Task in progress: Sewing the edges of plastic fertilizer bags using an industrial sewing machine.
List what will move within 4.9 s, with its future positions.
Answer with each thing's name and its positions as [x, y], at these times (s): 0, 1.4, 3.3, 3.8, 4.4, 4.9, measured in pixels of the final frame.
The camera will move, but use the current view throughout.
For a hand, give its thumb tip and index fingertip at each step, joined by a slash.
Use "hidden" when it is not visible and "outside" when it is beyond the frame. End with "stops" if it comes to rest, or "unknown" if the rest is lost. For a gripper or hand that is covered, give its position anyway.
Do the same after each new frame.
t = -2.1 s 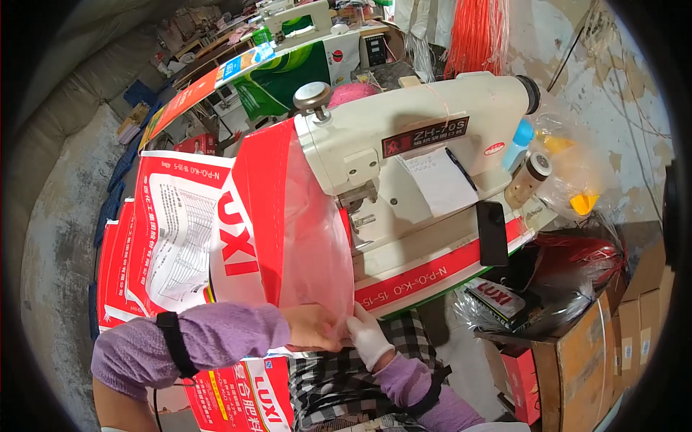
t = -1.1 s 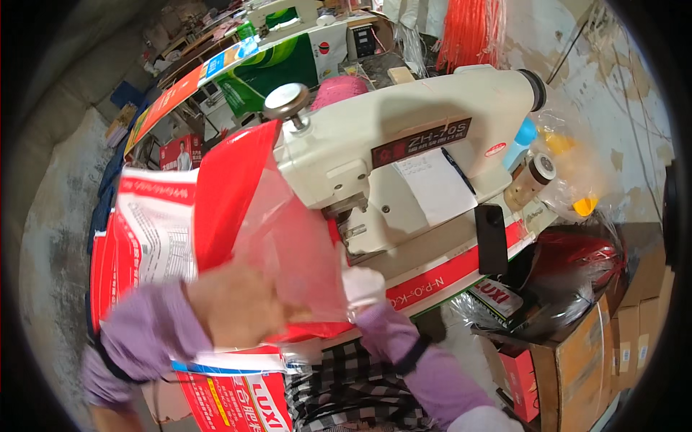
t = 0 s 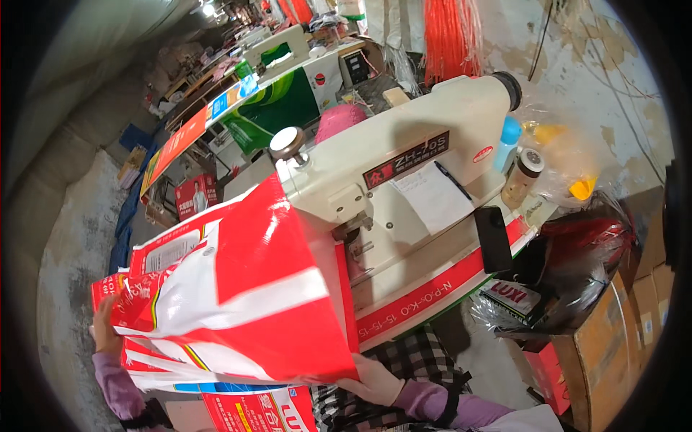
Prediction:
red and white LUXI fertilizer bag: [222, 297] [228, 324] [272, 420] [214, 418] stops
red and white LUXI fertilizer bag: [171, 251] [171, 251] [171, 251] [153, 318] [186, 299] [182, 297]
left hand: [120, 319]/[119, 313] [298, 402]/[298, 391] outside [303, 389]/[292, 384] [301, 317]/[301, 315] [269, 329]/[273, 331]
right hand: [338, 381]/[329, 367] [379, 369]/[380, 364] [353, 375]/[351, 370] [342, 395]/[342, 389] [309, 312]/[315, 317] [296, 335]/[298, 313]

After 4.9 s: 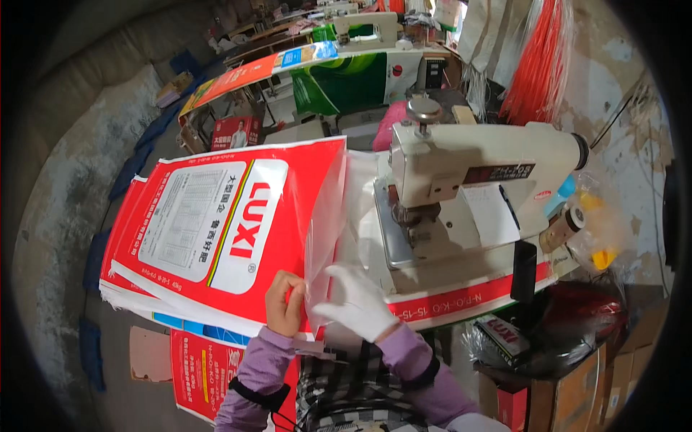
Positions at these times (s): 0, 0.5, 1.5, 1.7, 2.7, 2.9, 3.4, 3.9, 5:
red and white LUXI fertilizer bag: [227, 221] [226, 225] [227, 242] [234, 254] [212, 274] [197, 284] [308, 261] [335, 257] [299, 231]
left hand: [298, 287]/[300, 291] [308, 300]/[300, 277] [275, 352]/[270, 353] [235, 406]/[230, 405] [185, 412]/[188, 409] [106, 300]/[107, 291] [356, 201]/[368, 202] [363, 218]/[377, 217] [366, 356]/[377, 346]
right hand: [324, 301]/[334, 280] [309, 301]/[313, 301] [295, 342]/[299, 338] [311, 305]/[312, 300] [363, 259]/[358, 246] [267, 367]/[263, 355] [432, 363]/[439, 350] [431, 387]/[424, 379] [374, 308]/[364, 298]

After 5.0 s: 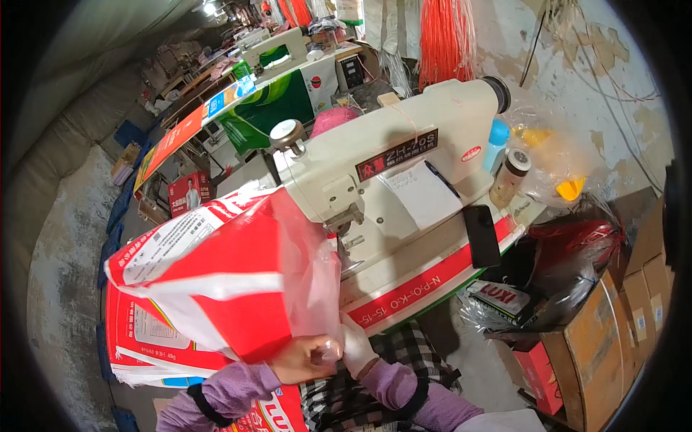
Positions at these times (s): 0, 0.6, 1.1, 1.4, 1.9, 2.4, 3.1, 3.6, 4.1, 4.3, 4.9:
red and white LUXI fertilizer bag: [227, 275] [241, 298] [258, 258] [238, 260] [227, 280] [230, 290] [241, 231] [241, 225] [189, 260] [198, 295] [215, 318]
left hand: [332, 367]/[340, 357] [352, 402]/[355, 389] [342, 374]/[349, 370] [308, 340]/[307, 338] [315, 360]/[325, 354] [361, 386]/[351, 378] [256, 320]/[279, 313] [164, 227]/[160, 203] [61, 281]/[51, 261] [152, 366]/[137, 324] [320, 277]/[313, 250]
right hand: [332, 322]/[323, 314] [342, 341]/[350, 317] [351, 307]/[350, 301] [323, 297]/[329, 270] [357, 340]/[344, 317] [363, 382]/[350, 364] [358, 295]/[356, 262] [340, 285]/[345, 260] [311, 352]/[305, 330] [316, 390]/[312, 379] [343, 383]/[358, 384]

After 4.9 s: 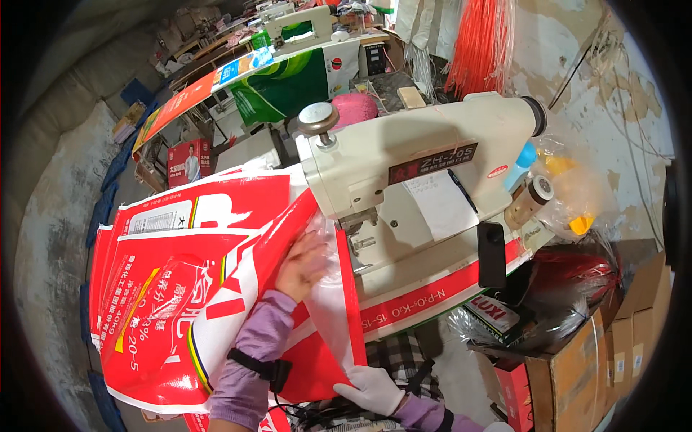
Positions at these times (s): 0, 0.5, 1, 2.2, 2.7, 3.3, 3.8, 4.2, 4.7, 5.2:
red and white LUXI fertilizer bag: [211, 313] [222, 318] [219, 272] [128, 340] outside [233, 408] [187, 406] stops
red and white LUXI fertilizer bag: [195, 211] [195, 211] [195, 211] [195, 211] [195, 211] [195, 211] [160, 277] [180, 273] [173, 278] [174, 276]
left hand: [323, 272]/[320, 243] [351, 321]/[359, 299] [177, 357]/[168, 334] [219, 418]/[230, 416] outside outside [298, 371]/[281, 359] [306, 322]/[304, 318] [256, 326]/[259, 323] [253, 323]/[255, 335]
right hand: [336, 388]/[350, 388] [359, 377]/[362, 378] [337, 351]/[344, 345] [293, 241]/[299, 237] [276, 396]/[280, 397] [309, 371]/[307, 368] [316, 407]/[311, 402] [326, 325]/[329, 318] [278, 341]/[286, 319] [268, 347]/[261, 337]

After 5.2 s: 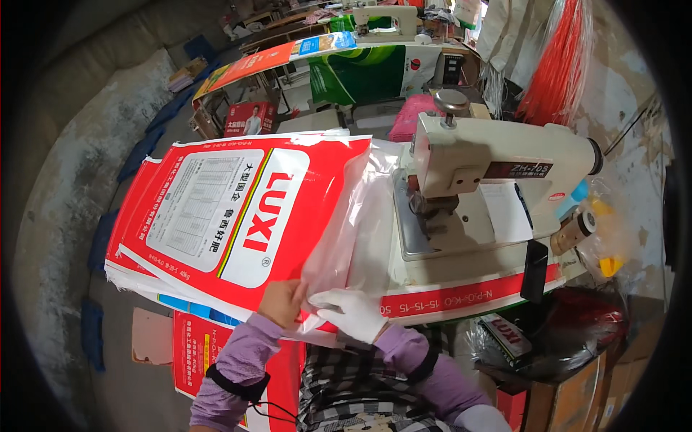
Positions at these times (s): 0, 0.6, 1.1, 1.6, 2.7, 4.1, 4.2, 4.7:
red and white LUXI fertilizer bag: [240, 216] [231, 229] [250, 235] [233, 261] [202, 266] [313, 252] [308, 244] [299, 204]
left hand: [305, 284]/[300, 298] [279, 373]/[273, 365] [286, 378]/[282, 380] [222, 401]/[219, 385] [117, 261]/[121, 252] [383, 202]/[390, 197] [393, 215]/[398, 202] [326, 306]/[319, 301]
right hand: [319, 311]/[314, 299] [303, 360]/[302, 356] [350, 355]/[353, 345] [359, 273]/[362, 258] [291, 321]/[281, 307] [432, 375]/[426, 365] [429, 357]/[424, 343] [397, 272]/[396, 256]

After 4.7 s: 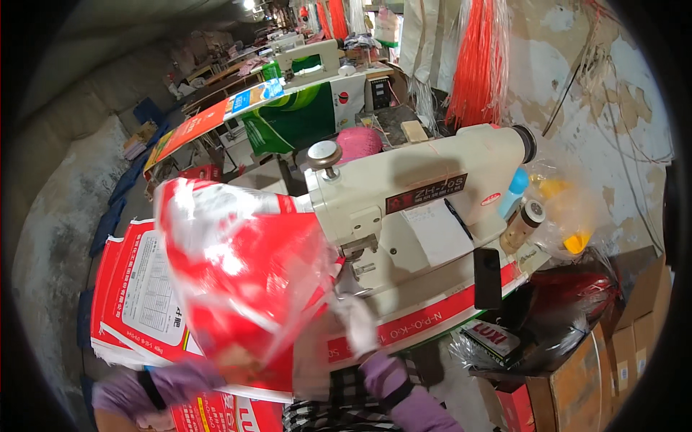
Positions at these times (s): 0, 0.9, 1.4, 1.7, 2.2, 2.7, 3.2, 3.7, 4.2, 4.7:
red and white LUXI fertilizer bag: [238, 270] [245, 308] [228, 264] [236, 289] [227, 297] [232, 295] [228, 294] [255, 266] [234, 259] [202, 301]
left hand: [273, 361]/[268, 358] [330, 421]/[332, 415] [292, 328]/[283, 318] [359, 417]/[352, 405] [354, 414]/[353, 408] [344, 386]/[343, 366] [342, 421]/[335, 417] [281, 396]/[313, 392] [109, 177]/[108, 164] [126, 351]/[119, 319]
right hand: [334, 317]/[330, 302] [335, 379]/[340, 356] [344, 327]/[349, 308] [332, 311]/[337, 288] [338, 351]/[352, 322] [351, 333]/[352, 313] [336, 318]/[350, 294] [332, 299]/[336, 273] [334, 321]/[335, 302] [317, 397]/[313, 385]

